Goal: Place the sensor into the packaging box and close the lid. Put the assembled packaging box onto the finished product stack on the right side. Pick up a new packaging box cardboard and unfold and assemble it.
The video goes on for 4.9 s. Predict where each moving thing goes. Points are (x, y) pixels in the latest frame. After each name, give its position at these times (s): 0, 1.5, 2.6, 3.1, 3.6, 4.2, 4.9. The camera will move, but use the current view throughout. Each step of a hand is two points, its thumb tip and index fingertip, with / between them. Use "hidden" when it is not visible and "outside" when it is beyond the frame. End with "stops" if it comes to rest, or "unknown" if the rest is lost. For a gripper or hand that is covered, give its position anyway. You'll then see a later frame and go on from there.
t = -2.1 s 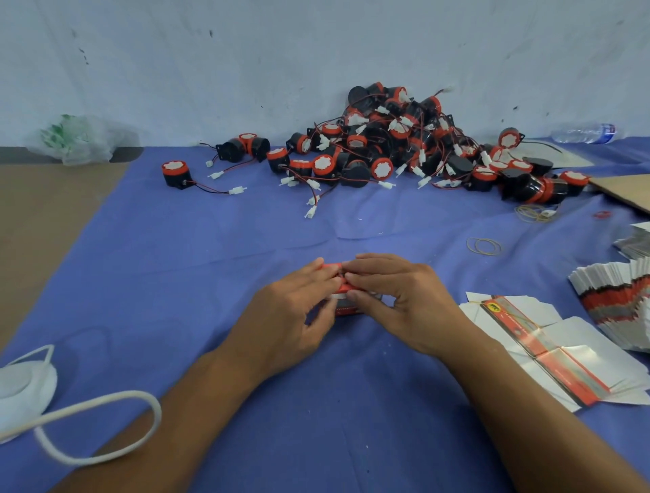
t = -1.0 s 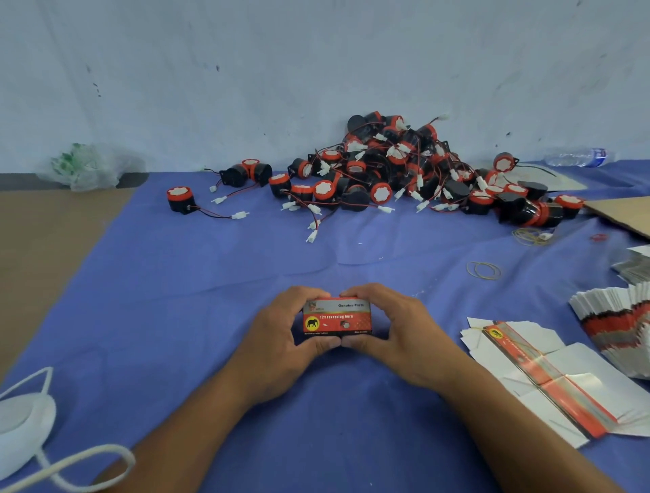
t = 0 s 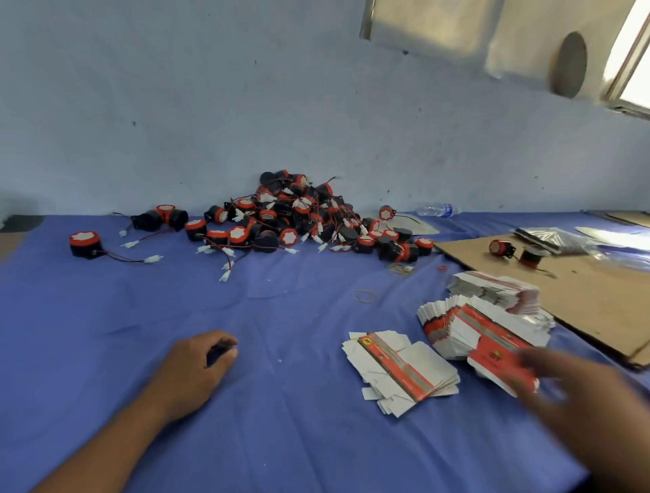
small bundle of flat box blanks: (400, 370) (280, 368) (322, 349) (377, 346) stops
red and white folding box: hidden hidden (196, 293) (276, 310) (263, 312) (251, 319) (254, 322)

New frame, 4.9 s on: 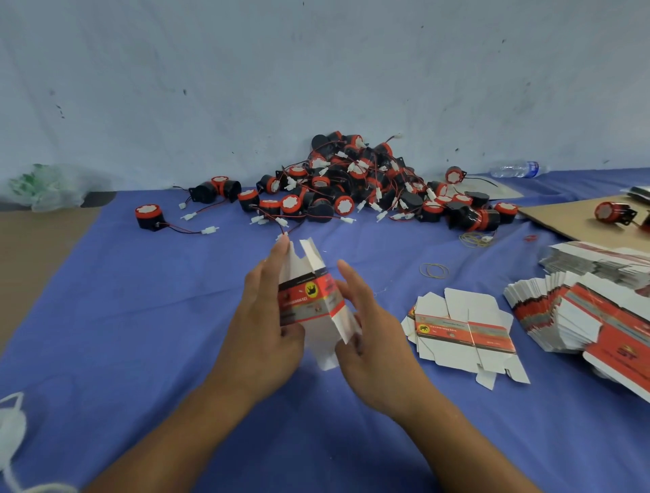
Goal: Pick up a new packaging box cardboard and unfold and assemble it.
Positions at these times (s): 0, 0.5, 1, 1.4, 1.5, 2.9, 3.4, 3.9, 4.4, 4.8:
red and white folding box: (313, 300) (313, 315) (334, 310) (341, 309) (336, 314) (323, 355) (330, 358) (324, 372) (330, 328) (322, 333)
left hand: (290, 323)/(290, 240) (315, 323)/(303, 274) (339, 334)/(283, 242) (330, 299)/(304, 250) (325, 305)/(306, 251) (311, 302)/(323, 317) (315, 319)/(313, 294) (329, 324)/(342, 312) (313, 318)/(329, 286) (324, 340)/(334, 293)
right hand: (346, 336)/(335, 262) (313, 342)/(313, 289) (347, 323)/(354, 254) (350, 325)/(351, 260) (343, 314)/(345, 260) (344, 306)/(320, 305) (349, 326)/(337, 321) (341, 337)/(327, 305) (341, 326)/(336, 292) (341, 326)/(339, 287)

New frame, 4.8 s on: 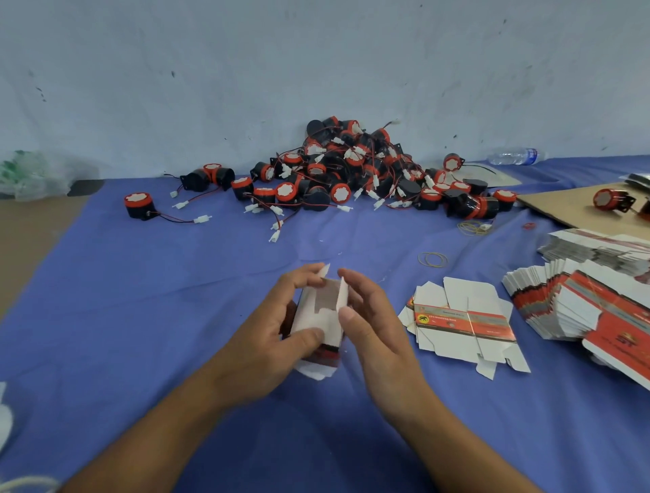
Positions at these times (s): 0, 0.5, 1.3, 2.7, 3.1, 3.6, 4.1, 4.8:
red and white folding box: (319, 323) (338, 329) (330, 335) (325, 338) (329, 338) (336, 328) (322, 323) (333, 317)
left hand: (321, 331)/(331, 282) (357, 354)/(358, 290) (367, 353)/(347, 300) (361, 356)/(335, 293) (360, 359)/(332, 296) (355, 368)/(322, 281) (322, 321)/(299, 310) (317, 331)/(312, 299)
right hand: (338, 316)/(336, 276) (348, 327)/(344, 290) (334, 311)/(330, 284) (332, 317)/(325, 282) (339, 320)/(313, 311) (333, 323)/(348, 267) (317, 346)/(332, 309) (370, 314)/(371, 337)

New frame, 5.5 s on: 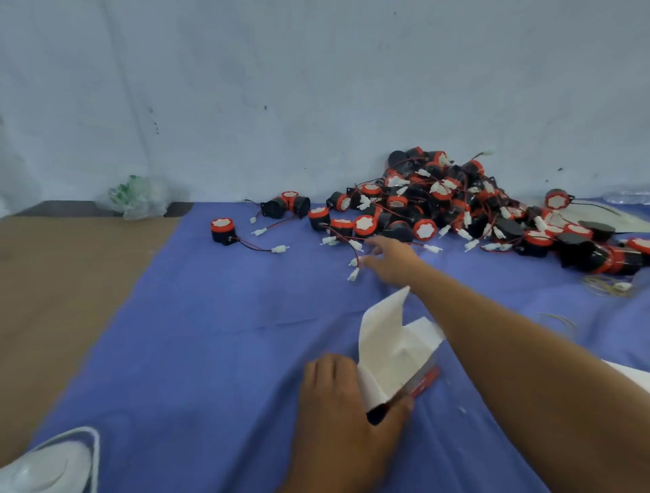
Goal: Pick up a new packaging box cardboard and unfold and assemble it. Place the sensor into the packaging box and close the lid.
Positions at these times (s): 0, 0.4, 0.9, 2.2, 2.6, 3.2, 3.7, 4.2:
red and white folding box: (398, 364) (383, 359) (446, 409) (433, 412) (427, 410) (446, 420) (432, 417) (445, 423)
red and black wired sensor: (366, 227) (360, 241) (533, 372) (443, 403) (442, 415) (436, 409) (442, 425) (449, 429)
red and black wired sensor: (341, 230) (333, 240) (373, 280) stops
red and black wired sensor: (398, 232) (393, 238) (411, 280) stops
red and black wired sensor: hidden (372, 228) (373, 251) stops
left hand: (409, 400)/(362, 390) (396, 396)/(367, 358) (441, 461)/(404, 405) (444, 465)/(423, 384) (444, 461)/(420, 375) (446, 466)/(444, 381) (441, 472)/(446, 402) (449, 473)/(447, 407)
right hand: (364, 256)/(366, 245) (377, 283)/(380, 292) (570, 274)/(560, 271) (431, 378)/(449, 368) (453, 382)/(448, 305) (482, 375)/(465, 380) (467, 402)/(431, 393) (486, 351)/(493, 311)

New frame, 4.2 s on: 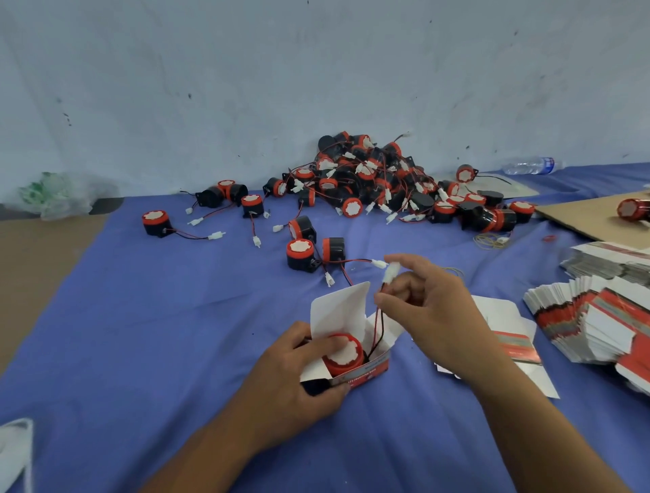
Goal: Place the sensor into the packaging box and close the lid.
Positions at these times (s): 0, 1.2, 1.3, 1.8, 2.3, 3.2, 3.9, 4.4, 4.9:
red and white folding box: (347, 354) (343, 358) (343, 358) (340, 352) (343, 351) (347, 349) (332, 338) (331, 340) (331, 350)
red and black wired sensor: (343, 354) (346, 355) (345, 354) (345, 349) (346, 351) (342, 350) (334, 339) hidden hidden
left hand: (348, 388)/(350, 343) (350, 387)/(351, 339) (349, 388)/(350, 339) (348, 385)/(350, 335) (349, 385)/(351, 334) (332, 368)/(324, 324) (337, 363)/(327, 335) (324, 348)/(310, 344) (326, 353)/(326, 331)
right hand: (376, 295)/(379, 263) (357, 318)/(387, 348) (358, 315)/(369, 325) (363, 320)/(360, 320) (378, 334)/(365, 341) (361, 345)/(363, 331) (350, 349)/(334, 328) (343, 343)/(330, 337) (338, 348)/(322, 326)

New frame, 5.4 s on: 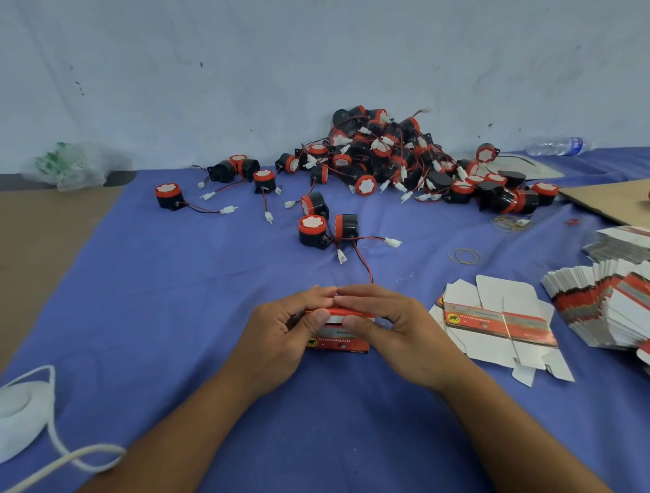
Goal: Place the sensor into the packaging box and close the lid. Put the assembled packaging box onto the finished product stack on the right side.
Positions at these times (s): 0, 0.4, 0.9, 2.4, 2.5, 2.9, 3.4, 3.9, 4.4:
small bundle of flat box blanks: (501, 326) (501, 326) (501, 326) (501, 326) (501, 326) (504, 313) (531, 271) (378, 308) (356, 316)
left hand: (323, 310)/(337, 293) (330, 323)/(334, 292) (328, 327)/(334, 298) (333, 333)/(333, 330) (332, 332)/(334, 330) (330, 332)/(333, 332) (331, 333)/(332, 332) (317, 292)/(341, 295) (304, 288)/(329, 275)
right hand: (348, 313)/(332, 296) (347, 321)/(334, 300) (353, 319)/(350, 317) unknown

